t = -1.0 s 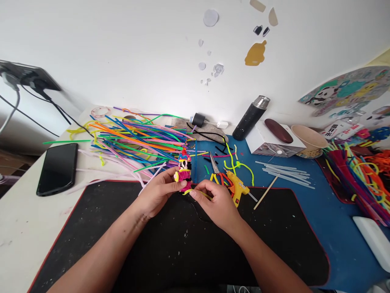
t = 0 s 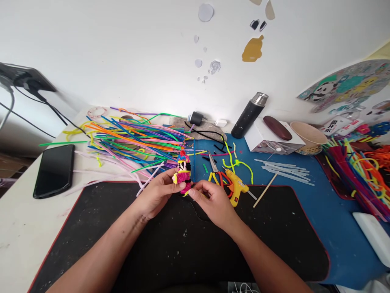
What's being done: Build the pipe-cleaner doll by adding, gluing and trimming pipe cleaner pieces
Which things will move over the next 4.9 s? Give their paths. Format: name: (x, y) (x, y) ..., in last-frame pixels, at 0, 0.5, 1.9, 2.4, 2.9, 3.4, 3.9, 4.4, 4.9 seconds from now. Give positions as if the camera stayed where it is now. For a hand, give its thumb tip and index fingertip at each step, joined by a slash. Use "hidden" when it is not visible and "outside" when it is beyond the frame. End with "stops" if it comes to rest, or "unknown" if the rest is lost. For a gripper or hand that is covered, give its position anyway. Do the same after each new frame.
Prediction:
pink and yellow pipe-cleaner doll: (183, 173) (183, 173) (189, 172) (189, 171) (189, 169) (189, 170) (193, 172) stops
left hand: (188, 183)/(189, 174) (188, 183)/(189, 175) (192, 193)/(192, 170) (190, 190)/(191, 167) (188, 185)/(188, 161) (187, 187)/(189, 160) (187, 188)/(194, 169) (187, 194)/(192, 166) (190, 192)/(192, 168)
right hand: (188, 190)/(191, 196) (187, 190)/(195, 196) (188, 188)/(192, 193) (189, 188)/(188, 191) (192, 184)/(188, 196) (190, 186)/(186, 190) (190, 188)/(189, 192) stops

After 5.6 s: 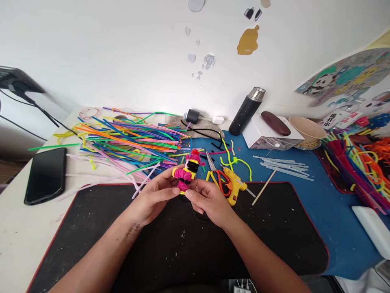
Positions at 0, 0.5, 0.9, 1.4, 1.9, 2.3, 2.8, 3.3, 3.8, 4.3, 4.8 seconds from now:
yellow pipe cleaner: (183, 193) (183, 195) (185, 194) (184, 192) (193, 201) (194, 202) (198, 211) (200, 217) (205, 219) (216, 231) (223, 234)
left hand: (180, 188)/(186, 168) (177, 180)/(185, 166) (185, 195)/(189, 168) (184, 185)/(187, 166) (180, 179)/(185, 166) (181, 179)/(184, 167) (179, 179)/(185, 166) (178, 182)/(187, 165) (179, 186)/(190, 173) (174, 191)/(191, 173) (184, 192)/(193, 178)
right hand: (184, 190)/(185, 194) (185, 191)/(184, 194) (184, 190)/(183, 194) (185, 188)/(183, 191) (185, 188)/(182, 190) (184, 188)/(186, 193) (183, 188)/(180, 195) (182, 190)/(177, 189) (183, 193)/(180, 193) (183, 195)/(177, 193) (186, 196)/(183, 194)

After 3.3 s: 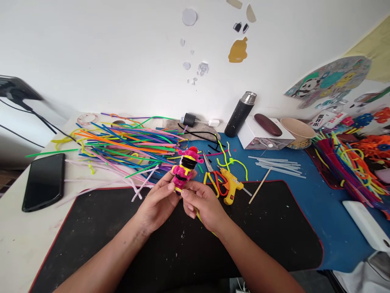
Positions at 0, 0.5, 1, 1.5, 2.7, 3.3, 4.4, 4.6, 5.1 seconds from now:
yellow pipe cleaner: (199, 215) (203, 217) (214, 228) (220, 230) (224, 229) (235, 237) (188, 191) stops
left hand: (177, 182)/(185, 166) (177, 186)/(188, 173) (173, 191)/(189, 174) (182, 192)/(191, 179) (187, 189)/(187, 172) (184, 191)/(186, 173) (186, 188)/(184, 171) (185, 188)/(185, 170) (182, 189)/(184, 171)
right hand: (181, 190)/(176, 190) (182, 193)/(179, 193) (181, 195)/(176, 193) (184, 196)/(182, 195) (186, 193)/(190, 196) (186, 196)/(188, 198) (188, 191)/(191, 196) stops

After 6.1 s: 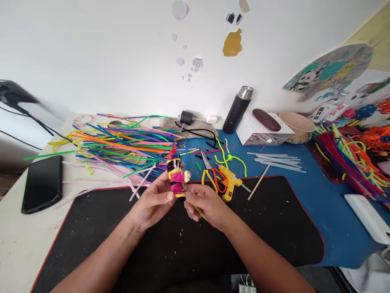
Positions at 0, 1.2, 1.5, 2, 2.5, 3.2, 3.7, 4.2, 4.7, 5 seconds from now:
pink and yellow pipe-cleaner doll: (176, 173) (190, 172) (191, 172) (193, 170) (188, 171) stops
yellow pipe cleaner: (198, 210) (207, 217) (207, 218) (206, 216) stops
left hand: (175, 194)/(182, 173) (174, 180)/(173, 166) (170, 173)/(164, 165) (163, 174)/(165, 168) (181, 188)/(182, 185) (180, 188)/(180, 187) stops
right hand: (183, 191)/(187, 201) (192, 188)/(191, 191) (192, 188)/(191, 191) (194, 185)/(203, 193) (189, 186)/(191, 191) (188, 187)/(188, 191) stops

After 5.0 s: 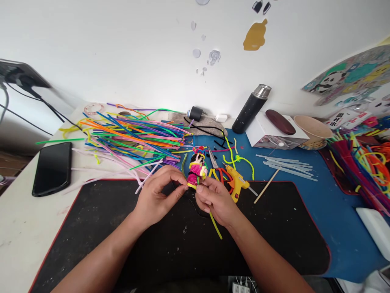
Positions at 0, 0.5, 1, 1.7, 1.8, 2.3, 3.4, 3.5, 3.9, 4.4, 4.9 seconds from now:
pink and yellow pipe-cleaner doll: (196, 169) (195, 170) (191, 169) (185, 169) stops
yellow pipe cleaner: (211, 215) (213, 211) (221, 224) (184, 190) (183, 190) (185, 189) (186, 189) (186, 189) (186, 189) (187, 189) (206, 208)
left hand: (186, 184)/(187, 186) (183, 179)/(183, 176) (192, 185)/(189, 168) (190, 180)/(187, 172) (191, 180)/(186, 173) (191, 179)/(186, 170) (188, 179)/(188, 170) (187, 178)/(189, 171) (187, 177)/(188, 174) stops
right hand: (196, 185)/(194, 189) (195, 186)/(191, 186) (188, 188)/(198, 192) (184, 189)/(189, 190) (185, 190)/(186, 188) (188, 189)/(190, 194) (188, 186)/(194, 191) stops

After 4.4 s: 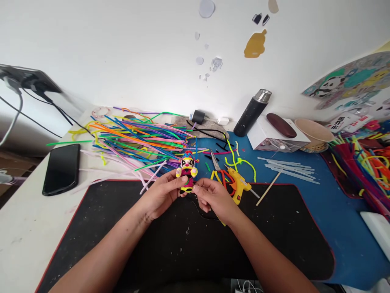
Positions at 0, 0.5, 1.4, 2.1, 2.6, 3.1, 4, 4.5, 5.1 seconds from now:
pink and yellow pipe-cleaner doll: (187, 172) (187, 172) (187, 170) (184, 168) (181, 166) stops
yellow pipe cleaner: (190, 190) (209, 209) (204, 206) (202, 209) (200, 205) (199, 203) (195, 204) stops
left hand: (191, 177)/(192, 174) (191, 177)/(190, 175) (190, 176)/(191, 174) (186, 173)/(187, 174) (184, 171)/(184, 174) (182, 169)/(182, 172) (183, 168)/(182, 171) (183, 168)/(180, 170) (184, 169)/(184, 167)
right hand: (192, 186)/(196, 193) (192, 185)/(196, 194) (193, 183)/(197, 196) (192, 183)/(196, 196) (192, 181)/(186, 191) (192, 182)/(188, 193) (189, 184)/(182, 194) (186, 187)/(179, 195) (188, 183)/(185, 190)

